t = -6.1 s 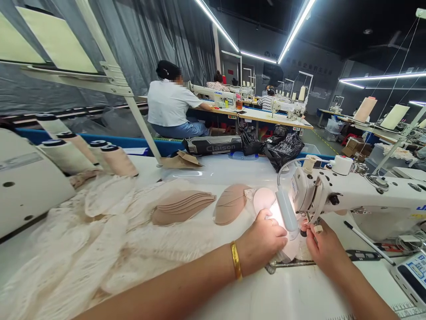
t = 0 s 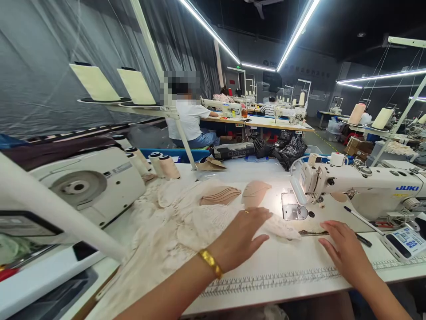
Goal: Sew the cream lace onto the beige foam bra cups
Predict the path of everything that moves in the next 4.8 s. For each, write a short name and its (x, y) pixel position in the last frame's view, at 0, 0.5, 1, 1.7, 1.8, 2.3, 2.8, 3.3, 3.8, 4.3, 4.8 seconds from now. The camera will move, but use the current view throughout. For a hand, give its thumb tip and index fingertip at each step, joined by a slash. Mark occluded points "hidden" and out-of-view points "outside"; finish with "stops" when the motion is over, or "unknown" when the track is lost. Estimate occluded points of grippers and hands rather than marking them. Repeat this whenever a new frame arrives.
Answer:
cream lace piece: (280, 228) (285, 250) (281, 258) (281, 256) (280, 253) (277, 249) (280, 255) (277, 269) (277, 209) (284, 221) (288, 224)
beige foam bra cup: hidden hidden hidden hidden hidden (224, 197) (278, 228) (267, 255) (276, 207) (287, 222) (290, 224)
left hand: (263, 232)/(270, 216) (283, 225)/(275, 232) (288, 232)/(276, 233) (287, 228)/(274, 232) (281, 220)/(273, 219) (226, 191)/(223, 191) (268, 214)/(268, 217) (295, 258)/(289, 236) (266, 214)/(266, 223) (282, 225)/(279, 230) (286, 225)/(285, 231)
right hand: (323, 240)/(321, 226) (299, 225)/(298, 228) (289, 238)/(290, 237) (293, 231)/(297, 230) (294, 227)/(297, 225) (292, 223)/(293, 224) (304, 213)/(296, 218) (291, 239)/(283, 228) (295, 217)/(283, 219) (303, 224)/(296, 230) (304, 226)/(295, 230)

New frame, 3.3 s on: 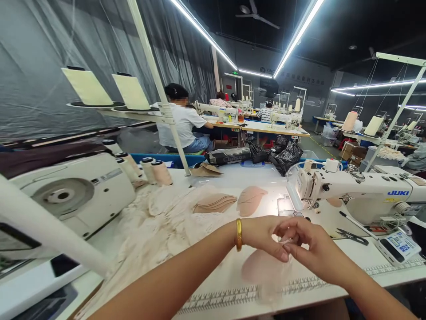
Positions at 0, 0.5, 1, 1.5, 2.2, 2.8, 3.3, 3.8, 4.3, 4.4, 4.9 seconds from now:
cream lace piece: (273, 277) (273, 216) (280, 228) (284, 230) (283, 223) (271, 207) (277, 205) (271, 242) (280, 262) (277, 259) (278, 263)
beige foam bra cup: (263, 263) (272, 213) (283, 228) (286, 230) (287, 224) (282, 213) (281, 209) (281, 244) (287, 261) (286, 261) (284, 263)
left hand: (290, 266)/(285, 243) (262, 221)/(262, 230) (278, 231)/(276, 237) (282, 231)/(281, 238) (287, 229)/(287, 236) (290, 223)/(289, 227) unknown
right hand: (287, 246)/(279, 235) (291, 223)/(279, 225) (299, 230)/(292, 236) (301, 232)/(292, 236) (301, 231)/(292, 230) (303, 226)/(292, 224) (303, 225)/(296, 228) (287, 240)/(287, 224) (297, 270)/(297, 243) (296, 275)/(293, 250) (296, 273)/(291, 254)

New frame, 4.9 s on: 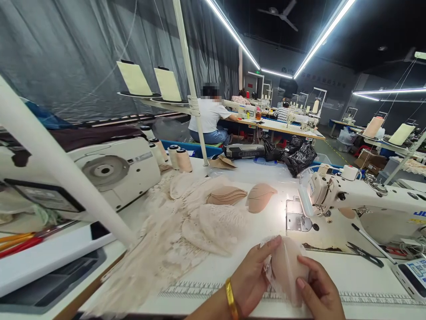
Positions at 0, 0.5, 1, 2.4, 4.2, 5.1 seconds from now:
cream lace piece: (282, 268) (283, 268) (289, 271) (296, 258) (305, 235) (302, 234)
beige foam bra cup: (289, 268) (290, 270) (299, 261) (299, 239) (301, 226) (300, 231)
left hand: (284, 237)/(289, 245) (292, 244)/(293, 248) (283, 268)/(287, 279) (286, 249)/(289, 254) (295, 224)/(296, 230) (290, 244)/(292, 242)
right hand: (300, 282)/(296, 260) (301, 280)/(296, 261) (309, 243)/(303, 249) (312, 231)/(303, 231) (323, 227)/(311, 222) (314, 235)/(306, 234)

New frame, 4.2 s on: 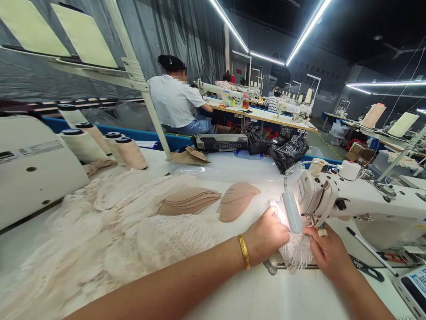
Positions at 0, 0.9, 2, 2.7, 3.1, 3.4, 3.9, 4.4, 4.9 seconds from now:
cream lace piece: (294, 249) (290, 248) (292, 244) (293, 244) (293, 245) (289, 240) (284, 231) (279, 209) (279, 214)
beige foam bra cup: (290, 236) (289, 243) (291, 240) (291, 240) (291, 241) (289, 237) (284, 227) (281, 209) (280, 214)
left hand: (282, 234)/(283, 242) (275, 262)/(277, 259) (271, 243)/(273, 252) (273, 243)/(274, 251) (272, 245)/(274, 253) (277, 244)/(277, 251) (280, 246)/(276, 254) (281, 233)/(281, 236) (196, 307)/(211, 284)
right hand: (316, 238)/(301, 232) (305, 247)/(295, 247) (307, 241)/(292, 235) (312, 234)/(304, 233) (311, 234)/(304, 234) (310, 246)/(299, 246) (307, 250)/(293, 250) (305, 243)/(294, 241) (301, 248)/(293, 249)

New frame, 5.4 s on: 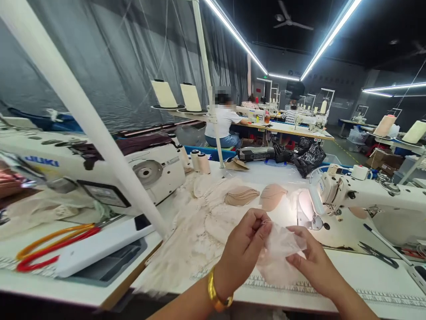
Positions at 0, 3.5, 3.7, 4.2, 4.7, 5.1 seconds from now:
cream lace piece: (278, 253) (303, 230) (302, 236) stops
right hand: (288, 254)/(287, 237) (312, 236)/(310, 239) (318, 237)/(313, 244) (315, 236)/(307, 234) (316, 235)/(311, 239) (319, 231)/(314, 236)

